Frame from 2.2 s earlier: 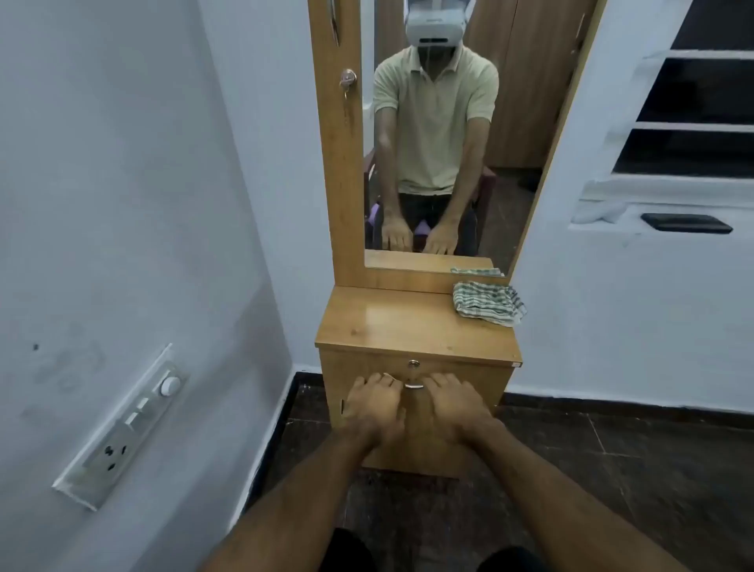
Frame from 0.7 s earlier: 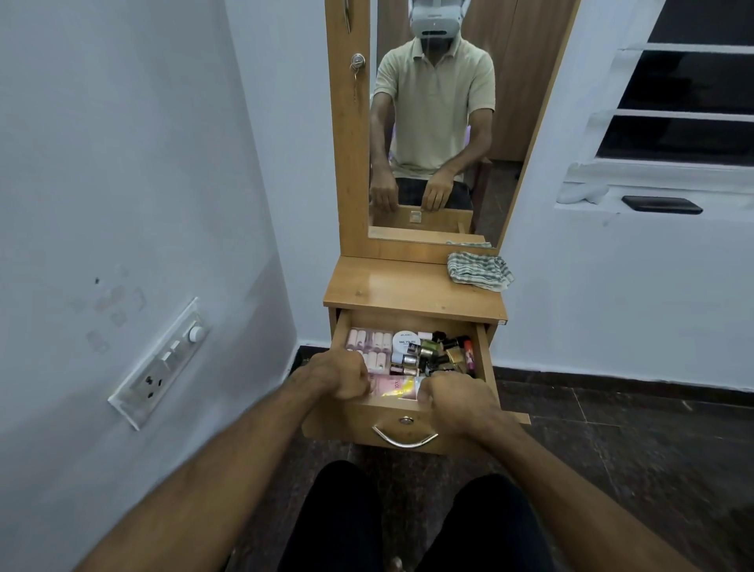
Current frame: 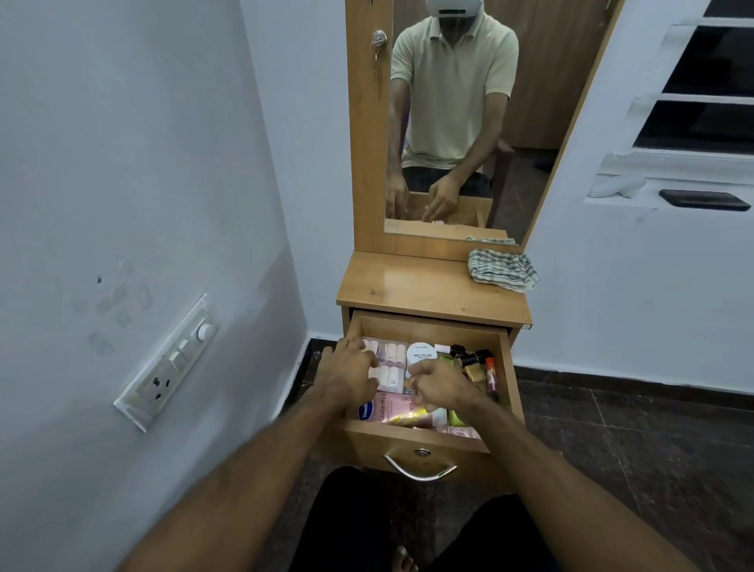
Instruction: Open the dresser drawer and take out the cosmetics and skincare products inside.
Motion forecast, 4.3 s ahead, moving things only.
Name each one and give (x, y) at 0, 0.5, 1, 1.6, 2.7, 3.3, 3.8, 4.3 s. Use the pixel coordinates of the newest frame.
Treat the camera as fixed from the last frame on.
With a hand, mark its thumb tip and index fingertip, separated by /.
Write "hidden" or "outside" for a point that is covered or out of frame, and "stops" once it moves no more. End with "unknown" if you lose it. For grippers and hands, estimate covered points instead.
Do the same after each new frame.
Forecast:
clear box of pale pink cosmetics: (384, 364) (383, 357) (385, 337) (381, 267) (376, 253) stops
pink Vaseline tube: (398, 410) (398, 410) (398, 410) (398, 410) (398, 410) (389, 404) (375, 250) (357, 254)
left hand: (378, 384)/(376, 362) (375, 381)/(363, 357) (366, 342)/(364, 330) (353, 276)/(358, 270) (342, 272)/(339, 265) (350, 337)/(353, 332) (369, 246)/(363, 243) (346, 259)/(335, 249)
right hand: (424, 386)/(410, 377) (397, 374)/(402, 378) (399, 358)/(401, 360) (395, 295)/(396, 287) (384, 299)/(391, 298) (396, 410)/(386, 400) (377, 262)/(379, 241) (370, 269)/(373, 248)

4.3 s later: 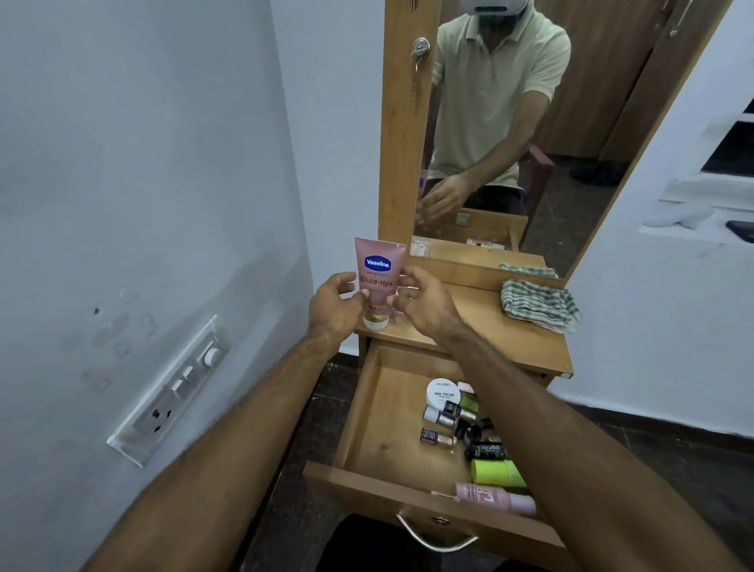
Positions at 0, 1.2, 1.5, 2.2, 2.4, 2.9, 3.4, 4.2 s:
small nude nail polish with dark cap: (437, 439) (428, 414) (429, 410) (437, 317) (435, 299) (436, 283) stops
small glitter nail polish with dark cap: (459, 413) (459, 413) (459, 413) (459, 413) (459, 413) (459, 413) (455, 415) (420, 388)
left hand: (366, 288)/(354, 275) (420, 410)/(424, 393) (418, 404)/(425, 392) (420, 409)/(398, 358) (422, 411)/(399, 359) (424, 428)/(406, 367) (422, 427)/(408, 370) (418, 401)/(414, 395)
right hand: (391, 301)/(396, 276) (433, 442)/(440, 415) (427, 436)/(433, 408) (436, 327)/(436, 310) (434, 307)/(437, 293) (445, 304)/(452, 297) (451, 415)/(452, 399) (421, 390)/(420, 379)

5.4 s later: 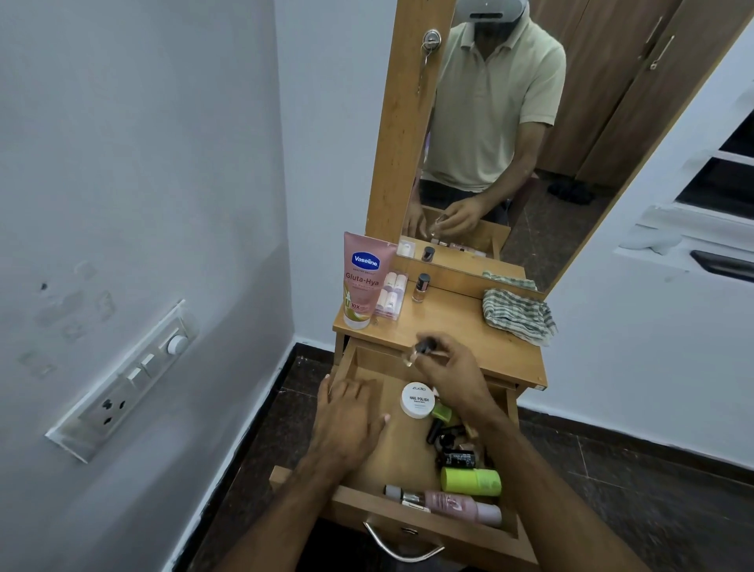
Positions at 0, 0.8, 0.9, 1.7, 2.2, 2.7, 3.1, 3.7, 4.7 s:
small glitter nail polish with dark cap: (418, 350) (420, 297) stops
small silver nail polish: (403, 495) (403, 495) (403, 495) (402, 431) (404, 407) (402, 392) (435, 329) (420, 305) (420, 308)
left hand: (390, 406)/(377, 377) (394, 430)/(380, 391) (392, 432)/(384, 397) (392, 415)/(398, 416) (394, 413)/(399, 402) (391, 399)/(397, 383) (395, 400)/(383, 359) (391, 406)/(390, 368) (390, 408)/(389, 372)
right hand: (409, 357)/(414, 341) (422, 320)/(440, 310) (416, 348)/(423, 338) (405, 435)/(405, 429) (413, 403)/(413, 397) (409, 400)/(409, 378) (426, 343)/(430, 335) (411, 320)/(419, 313) (401, 365)/(412, 364)

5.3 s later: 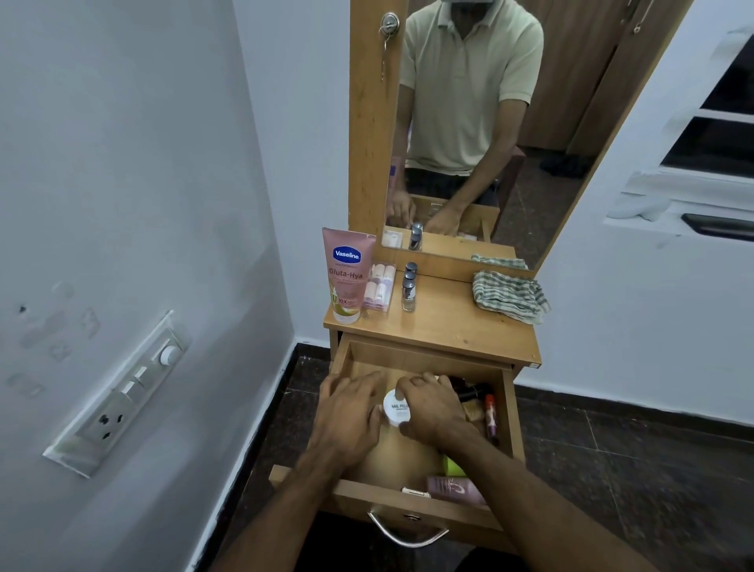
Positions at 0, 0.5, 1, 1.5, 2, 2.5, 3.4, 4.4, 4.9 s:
round white jar: (399, 407) (445, 315) (437, 289) stops
green nail polish with black cap: (439, 401) (439, 401) (439, 401) (431, 407) (422, 414) (429, 360) (445, 303) stops
mustard yellow nail polish with black cap: (473, 409) (473, 409) (473, 409) (473, 409) (473, 409) (473, 409) (473, 409) (455, 371) (456, 415)
left hand: (382, 403)/(383, 370) (413, 377)/(408, 327) (411, 378)/(414, 328) (410, 400)/(419, 387) (395, 416)/(403, 387) (421, 379)/(422, 362) (419, 368)/(423, 327) (438, 368)/(433, 336) (433, 378)/(429, 359)
right hand: (401, 421)/(401, 391) (439, 328)/(448, 310) (455, 313)/(452, 292) (422, 432)/(435, 383) (433, 419)/(423, 394) (432, 365)/(428, 359) (455, 305)/(458, 297) (463, 363)/(458, 355) (453, 368)/(445, 363)

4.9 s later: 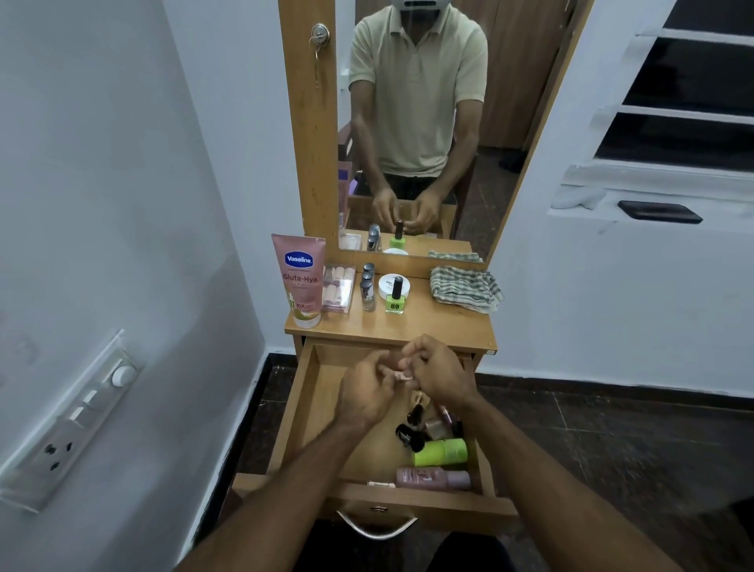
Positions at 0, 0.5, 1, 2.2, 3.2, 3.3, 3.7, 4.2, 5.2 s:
mustard yellow nail polish with black cap: (418, 405) (415, 410) (415, 399) (407, 315) (396, 309) stops
beige nail polish with black cap: (435, 429) (435, 429) (435, 429) (435, 429) (422, 432) (422, 432) (433, 427) (412, 354) (398, 316)
black cosmetic cap with white lettering: (409, 436) (385, 414) stops
left hand: (394, 371)/(391, 353) (384, 414)/(391, 399) (384, 418)/(396, 403) (398, 328)/(391, 307) (390, 384)/(397, 368) (389, 392)/(398, 377) (390, 392)/(403, 381) (402, 362)/(410, 352) (378, 354)/(382, 344)
right hand: (413, 360)/(405, 356) (430, 410)/(412, 398) (422, 405)/(409, 392) (411, 323)/(409, 307) (431, 416)/(426, 414) (430, 419)/(422, 420) (446, 416)/(438, 419) (421, 366)/(416, 346) (421, 345)/(427, 340)

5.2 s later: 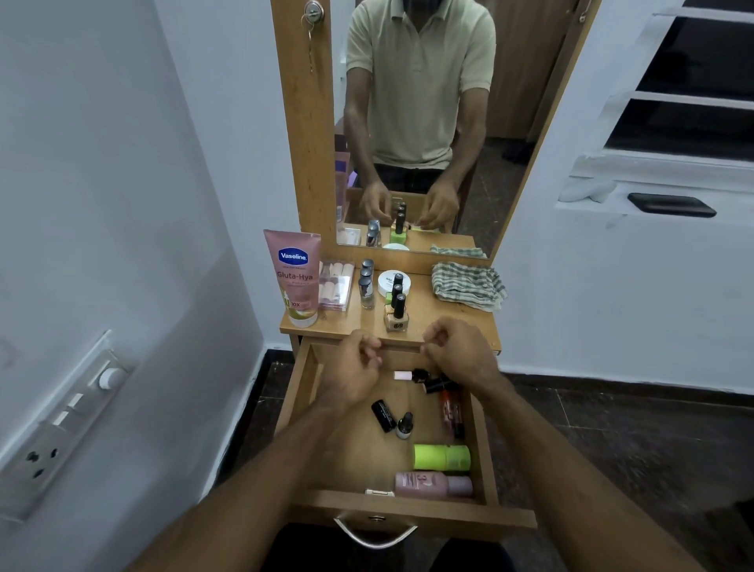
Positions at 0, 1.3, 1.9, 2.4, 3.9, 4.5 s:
black cosmetic stick: (441, 384) (416, 376) (414, 370) (422, 383) (414, 304) (414, 304)
black cosmetic cap with white lettering: (383, 415) (385, 383) (396, 345) (423, 346) (418, 285) (418, 285)
dark nail polish with pale pink cap: (410, 375) (410, 375) (410, 375) (410, 375) (403, 376) (434, 333)
left hand: (376, 357)/(380, 346) (386, 389)/(392, 362) (398, 349)/(401, 322) (423, 346)/(414, 321) (370, 370)/(374, 322) (378, 369)/(374, 324)
right hand: (421, 348)/(427, 343) (418, 383)/(414, 369) (422, 351)/(399, 370) (416, 369)/(417, 351) (415, 377)/(413, 377) (433, 341)/(436, 327)

